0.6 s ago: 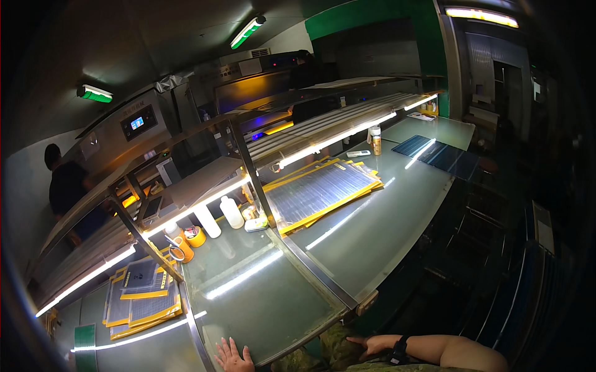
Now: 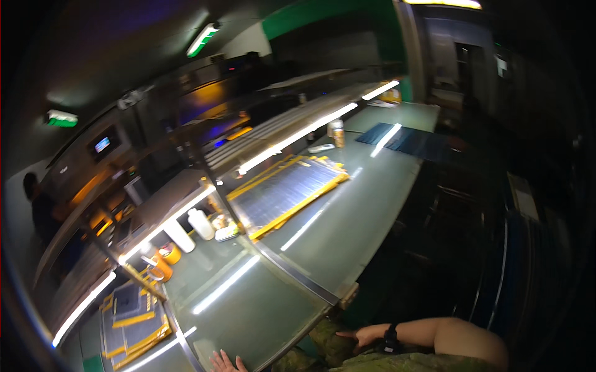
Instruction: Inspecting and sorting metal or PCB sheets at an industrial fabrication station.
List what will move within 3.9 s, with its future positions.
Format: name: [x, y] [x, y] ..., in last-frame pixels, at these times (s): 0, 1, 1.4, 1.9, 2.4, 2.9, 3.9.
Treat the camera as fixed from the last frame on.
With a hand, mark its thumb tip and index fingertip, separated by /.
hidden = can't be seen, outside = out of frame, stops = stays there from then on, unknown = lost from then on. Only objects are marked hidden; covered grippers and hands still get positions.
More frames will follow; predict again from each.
large copper-colored sheet: hidden hidden hidden hidden hidden [279, 130] [268, 158]
right hand: [356, 353]/[337, 334] [347, 355]/[331, 331] [346, 355]/[329, 332] [352, 352]/[337, 332] [352, 352]/[337, 332] [355, 350]/[343, 336] [297, 166]/[295, 160]

